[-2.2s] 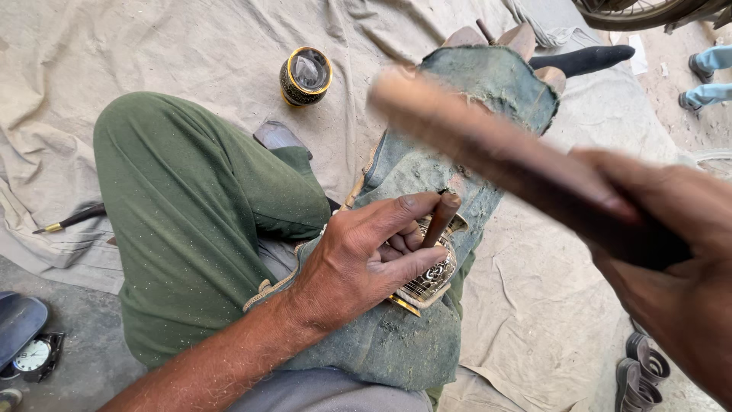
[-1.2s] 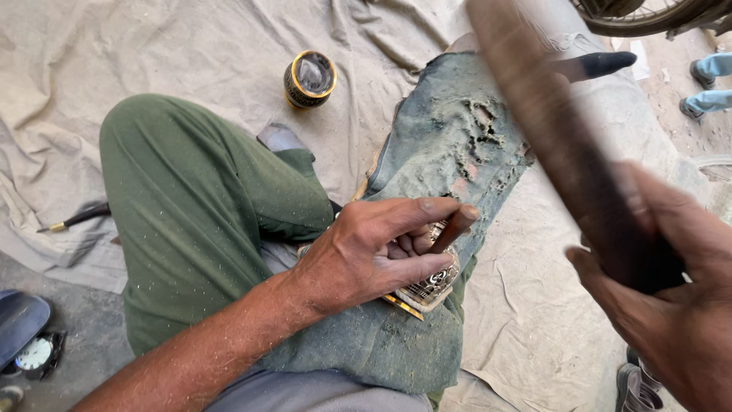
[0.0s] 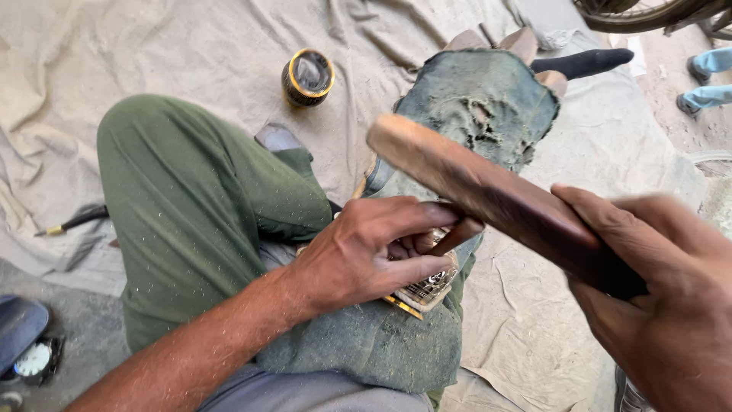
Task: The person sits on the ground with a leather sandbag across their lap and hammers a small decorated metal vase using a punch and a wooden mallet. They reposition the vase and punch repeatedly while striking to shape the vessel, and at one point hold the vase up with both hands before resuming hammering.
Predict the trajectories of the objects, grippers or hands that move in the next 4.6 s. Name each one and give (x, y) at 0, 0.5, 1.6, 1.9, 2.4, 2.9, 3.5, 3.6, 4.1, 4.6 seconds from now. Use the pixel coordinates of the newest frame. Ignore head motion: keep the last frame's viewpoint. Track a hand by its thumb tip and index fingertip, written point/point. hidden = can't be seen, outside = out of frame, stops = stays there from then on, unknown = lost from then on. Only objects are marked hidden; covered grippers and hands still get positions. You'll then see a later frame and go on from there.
dark wooden mallet stick: (509, 206) (709, 176) (587, 142) (707, 169) (692, 261) (553, 238) (530, 212) (654, 214) (474, 208) (652, 217)
wooden-handled punch: (453, 239) (437, 223) (439, 210) (428, 208) (457, 232) (454, 221) (443, 224) (439, 222) (433, 222) (431, 217)
left hand: (450, 269)/(463, 218) (440, 263)/(446, 198) (442, 252)/(440, 196) (432, 245)/(431, 191) (456, 266)/(471, 212) (441, 249)/(463, 199) (432, 249)/(457, 204) (429, 246)/(453, 203) (424, 244)/(444, 200) (421, 243)/(440, 197)
right hand: (567, 265)/(568, 186) (604, 248)/(641, 238) (602, 230)/(607, 174) (589, 192)/(629, 200) (643, 304)/(674, 219) (526, 312)/(541, 283) (537, 276)/(564, 220) (559, 265)/(594, 224) (520, 281)/(529, 239) (550, 264)/(588, 224)

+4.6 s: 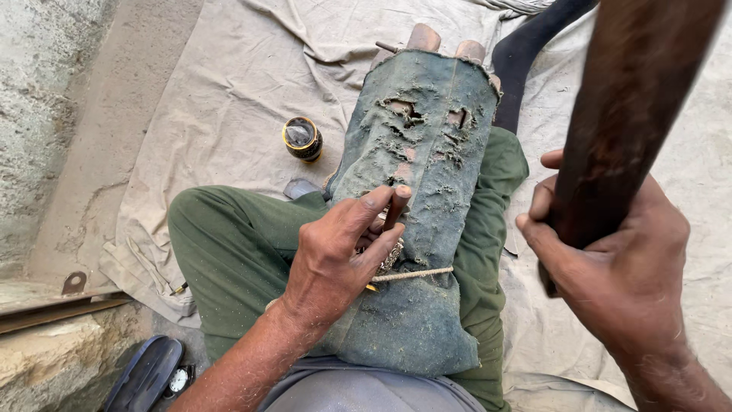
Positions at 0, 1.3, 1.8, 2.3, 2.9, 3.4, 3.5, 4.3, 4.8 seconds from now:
dark wooden mallet stick: (615, 132) (542, 140) (474, 174) (603, 158) (554, 179) (542, 213) (589, 241) (658, 319) (596, 352)
wooden-handled punch: (395, 209) (395, 212) (398, 215) (392, 219) (402, 216) (391, 208) (384, 205) (437, 253) (453, 273)
left hand: (398, 235)/(393, 190) (398, 236)/(394, 192) (398, 236)/(392, 190) (399, 242)/(394, 202) (405, 239)/(401, 199) (403, 241)/(400, 189) (391, 241)/(391, 186) (417, 276)/(453, 239) (425, 296)/(474, 258)
right hand: (529, 219)/(549, 166) (527, 227)/(544, 199) (535, 237)/(522, 198) (534, 258)/(549, 215) (541, 249)/(557, 212) (575, 278)/(588, 247) (534, 295)/(554, 264) (568, 367)/(606, 355) (579, 396)/(606, 395)

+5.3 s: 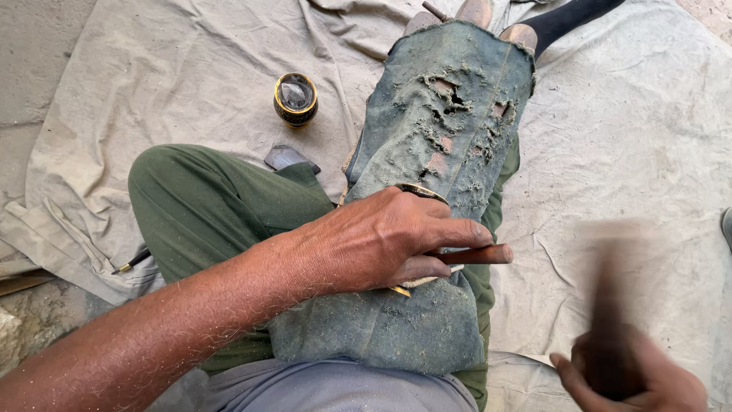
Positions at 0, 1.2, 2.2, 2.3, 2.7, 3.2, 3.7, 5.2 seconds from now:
dark wooden mallet stick: (611, 311) (638, 332) outside (659, 353) outside (627, 399) outside outside
wooden-handled punch: (471, 255) (487, 264) (497, 275) (488, 274) (495, 287) (500, 303) (497, 302) (490, 284)
left hand: (446, 277)/(486, 233) (457, 288)/(518, 238) (461, 298)/(526, 254) (462, 296)/(523, 258) (451, 305)/(523, 285) (454, 312)/(519, 301) (452, 308)/(515, 295) (452, 301)/(515, 273)
right hand: (560, 364)/(589, 351) (599, 361)/(624, 365) (617, 370)/(641, 372) (608, 365)/(630, 367) (600, 382)/(621, 385) (586, 399)/(608, 403) (598, 405)/(621, 408) (618, 402)/outside

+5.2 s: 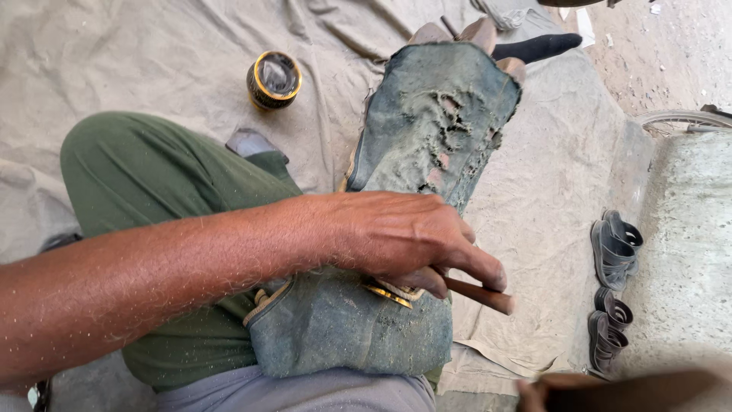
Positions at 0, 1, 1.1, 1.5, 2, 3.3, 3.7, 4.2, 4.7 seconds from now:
dark wooden mallet stick: (635, 393) (468, 317) (479, 305) (514, 290) (510, 298) (510, 262) (566, 258) (566, 250) (517, 249)
wooden-handled punch: (476, 294) (459, 263) (458, 264) (455, 259) (450, 267) (445, 255) (440, 249) (440, 247) (445, 250)
left hand: (440, 309)/(499, 285) (436, 289)/(472, 251) (441, 291)/(470, 253) (431, 278)/(465, 246) (430, 284)/(456, 263) (419, 275)/(460, 243) (413, 271)/(451, 234) (413, 267)/(448, 232) (422, 272)/(459, 231)
right hand: (523, 375)/(542, 386) (436, 359)/(449, 330) (452, 357)/(467, 327) (481, 330)/(499, 311) (469, 323)/(488, 302) (482, 305)/(501, 279) (481, 289)/(500, 269) (489, 284)/(514, 260) (486, 297)/(508, 275)

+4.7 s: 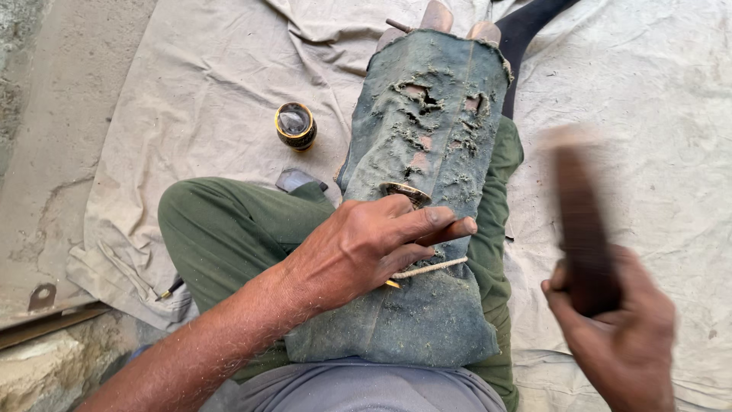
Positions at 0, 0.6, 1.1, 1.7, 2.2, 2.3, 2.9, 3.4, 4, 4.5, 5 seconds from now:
dark wooden mallet stick: (581, 223) (670, 262) (656, 255) (593, 236) (648, 186) (659, 171) (547, 219) (611, 185) (602, 198) (590, 213) (563, 241)
wooden-handled punch: (447, 232) (448, 233) (448, 235) (415, 213) (420, 213) (421, 216) (423, 220) (427, 220) (427, 220) (433, 225) (406, 236)
left hand: (431, 259)/(454, 210) (435, 261)/(469, 217) (435, 262)/(461, 213) (423, 244)/(423, 199) (421, 244)/(426, 194) (420, 244)/(428, 199) (417, 243)/(427, 198) (417, 245)/(433, 200) (418, 246)/(434, 202) (421, 251)/(445, 205) (414, 263)/(426, 223)
right hand: (554, 287)/(576, 256) (578, 298)/(604, 266) (578, 313)/(593, 276) (570, 299)/(594, 272) (572, 267)/(594, 234) (578, 273)/(593, 235) (590, 270)/(601, 236) (585, 283)/(591, 246) (580, 271)/(590, 234) (576, 276)/(590, 238) (552, 298)/(564, 277)

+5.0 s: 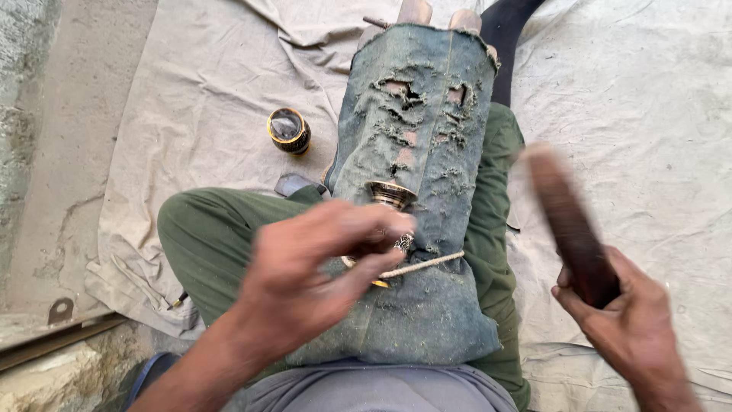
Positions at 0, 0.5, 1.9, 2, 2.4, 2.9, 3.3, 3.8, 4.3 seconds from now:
wooden-handled punch: (389, 232) (346, 175) (373, 174) (368, 184) (440, 188) (383, 179) (414, 183) (254, 149) (307, 155)
engraved black and brass vase: (383, 232) (383, 232) (389, 230) (388, 231) (405, 239) (402, 233) (410, 239) (249, 167) (228, 166)
white knotted rope loop: (406, 269) (406, 269) (387, 288) (386, 289) (397, 289) (381, 284) (391, 285) (382, 283) (387, 296)
left hand: (400, 260)/(407, 218) (351, 189)/(357, 167) (394, 188)/(384, 175) (397, 190)/(387, 189) (446, 193)/(418, 180) (404, 195)/(403, 182) (418, 190)/(403, 183) (265, 139)/(243, 143) (317, 149)/(303, 141)
right hand: (564, 288)/(575, 266) (518, 314)/(528, 300) (427, 285)/(424, 248) (429, 288)/(425, 252) (431, 292)/(441, 259) (444, 292)/(449, 265) (453, 294)/(455, 261) (452, 304)/(448, 289) (440, 333)/(444, 320)

